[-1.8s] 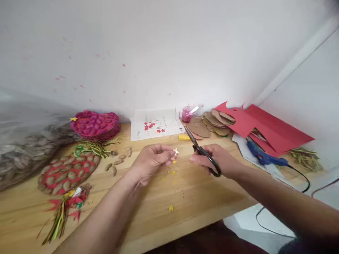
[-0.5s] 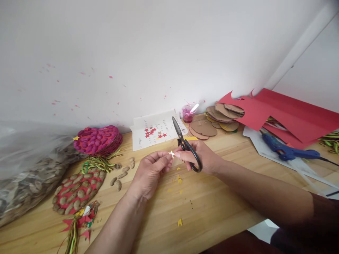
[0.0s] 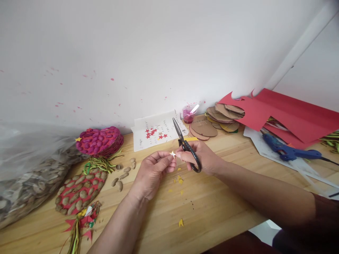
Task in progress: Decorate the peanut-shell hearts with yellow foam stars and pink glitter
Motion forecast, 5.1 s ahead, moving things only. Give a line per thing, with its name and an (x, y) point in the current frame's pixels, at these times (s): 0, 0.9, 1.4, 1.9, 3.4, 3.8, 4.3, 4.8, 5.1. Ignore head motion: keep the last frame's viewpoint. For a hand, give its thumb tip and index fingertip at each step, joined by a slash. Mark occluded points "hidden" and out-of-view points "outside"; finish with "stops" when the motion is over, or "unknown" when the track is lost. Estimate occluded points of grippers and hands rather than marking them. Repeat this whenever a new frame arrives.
black scissors: (186, 145) (187, 141) (191, 137) (190, 136) (182, 151) stops
yellow foam star: (173, 155) (175, 146) (178, 140) (178, 140) (171, 159) stops
small shiny star sequin: (173, 154) (164, 160) (157, 142) hidden (160, 134) stops
left hand: (175, 157)/(172, 157) (167, 153)/(167, 148) (154, 131)/(161, 132) (163, 119)/(167, 122) (172, 158)/(167, 153) (165, 149)/(169, 154) (173, 157)/(170, 159) (172, 156)/(170, 158) (168, 152)/(169, 157)
right hand: (173, 157)/(176, 155) (175, 148)/(179, 148) (178, 142)/(183, 143) (178, 139)/(179, 144) (168, 165)/(174, 162) (170, 158)/(176, 157) stops

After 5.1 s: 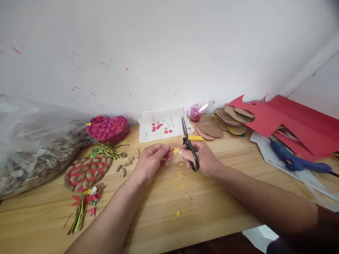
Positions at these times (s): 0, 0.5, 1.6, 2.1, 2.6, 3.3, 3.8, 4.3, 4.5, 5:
black scissors: (189, 145) (187, 147) (189, 144) (189, 145) (188, 145) (189, 158) stops
yellow foam star: (176, 150) (176, 154) (174, 150) (176, 151) (174, 149) (161, 140) stops
left hand: (174, 146)/(173, 151) (176, 154)/(174, 156) (174, 148)/(171, 154) (176, 150)/(173, 155) (176, 150)/(172, 152) (164, 140)/(160, 143) stops
right hand: (175, 153)/(180, 153) (174, 157)/(179, 155) (175, 154)/(179, 154) (175, 153)/(180, 154) (175, 155)/(184, 159) (178, 166)/(197, 163) stops

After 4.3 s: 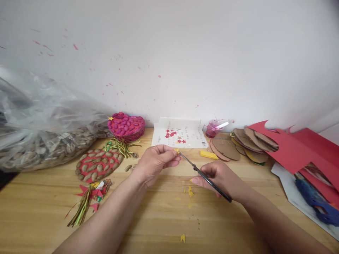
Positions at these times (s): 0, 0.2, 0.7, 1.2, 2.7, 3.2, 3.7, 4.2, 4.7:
black scissors: (203, 175) (203, 175) (203, 175) (203, 175) (202, 174) (204, 162) (202, 164) (205, 160) (203, 162)
yellow foam star: (178, 151) (178, 151) (178, 151) (178, 151) (177, 151) (182, 156) (191, 176) (191, 169) (191, 174)
left hand: (182, 152)/(175, 153) (182, 152)/(175, 153) (181, 152)/(176, 153) (180, 152)/(176, 153) (180, 151)/(175, 153) (187, 159)/(180, 160) (195, 179)/(191, 179) (193, 163)/(191, 175) (194, 170)/(191, 175)
right hand: (191, 182)/(211, 186) (191, 182)/(211, 185) (191, 183)/(211, 183) (191, 184)/(211, 185) (190, 183)/(210, 184) (191, 171)/(201, 175) (191, 178)/(194, 176) (192, 170)/(196, 170) (191, 175)/(196, 174)

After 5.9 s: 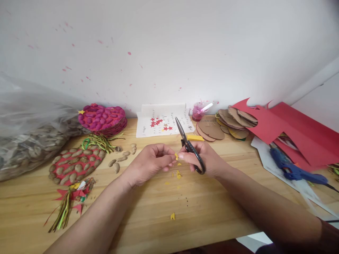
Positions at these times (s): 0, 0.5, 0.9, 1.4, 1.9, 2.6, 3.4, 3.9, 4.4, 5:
black scissors: (189, 145) (188, 145) (186, 148) (186, 150) (187, 160) (186, 158) (185, 159) (188, 151) (187, 147) (190, 144)
yellow foam star: (176, 157) (174, 153) (176, 155) (171, 150) (158, 136) (159, 136) (158, 136) (161, 138) (174, 159) (176, 154)
left hand: (178, 158)/(175, 158) (176, 155)/(173, 156) (178, 156)/(176, 158) (174, 150)/(169, 151) (162, 135)/(157, 139) (162, 134)/(157, 139) (162, 134)/(156, 139) (164, 137)/(160, 141) (175, 162)/(172, 161) (177, 149)/(176, 158)
right hand: (176, 159)/(181, 157) (176, 158)/(180, 158) (175, 162)/(177, 160) (174, 162)/(186, 164) (175, 169)/(195, 166) (175, 167)/(193, 167) (174, 166)/(192, 167) (175, 159)/(189, 162) (176, 162)/(180, 160) (176, 156)/(182, 155)

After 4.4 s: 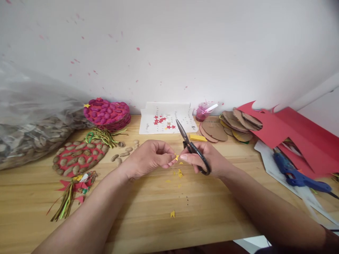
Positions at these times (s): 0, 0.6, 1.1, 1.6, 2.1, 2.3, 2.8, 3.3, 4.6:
black scissors: (191, 147) (194, 144) (194, 143) (193, 144) (189, 149) (189, 148) (186, 158) stops
yellow foam star: (176, 157) (179, 152) (180, 148) (180, 148) (172, 146) (172, 146) (162, 130) stops
left hand: (178, 160)/(174, 160) (181, 148)/(179, 156) (184, 152)/(178, 152) (182, 149)/(178, 152) (175, 147)/(170, 148) (176, 148)/(169, 148) (165, 129)/(162, 134) stops
right hand: (179, 160)/(182, 159) (179, 155)/(184, 154) (179, 151)/(183, 153) (178, 151)/(182, 154) (177, 159)/(183, 162) (176, 159)/(183, 162) (172, 166)/(191, 169) (172, 166)/(190, 170) (171, 165)/(193, 168)

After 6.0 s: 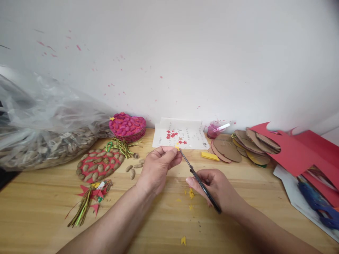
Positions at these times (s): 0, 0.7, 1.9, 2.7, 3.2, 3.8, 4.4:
black scissors: (198, 179) (197, 177) (203, 166) (207, 163) (204, 165) (203, 167) (200, 178)
yellow foam star: (177, 148) (177, 148) (192, 177) (192, 171) (191, 171) (187, 161) (177, 149)
left hand: (181, 148)/(177, 152) (182, 148)/(176, 152) (193, 180)/(189, 178) (194, 172)/(189, 173) (196, 169)/(191, 168) (192, 161)/(184, 163) (180, 146)/(175, 150)
right hand: (184, 183)/(203, 190) (186, 182)/(205, 189) (192, 180)/(195, 179) (193, 173)/(195, 173) (191, 175)/(194, 175) (190, 174)/(200, 182) (187, 184)/(207, 188)

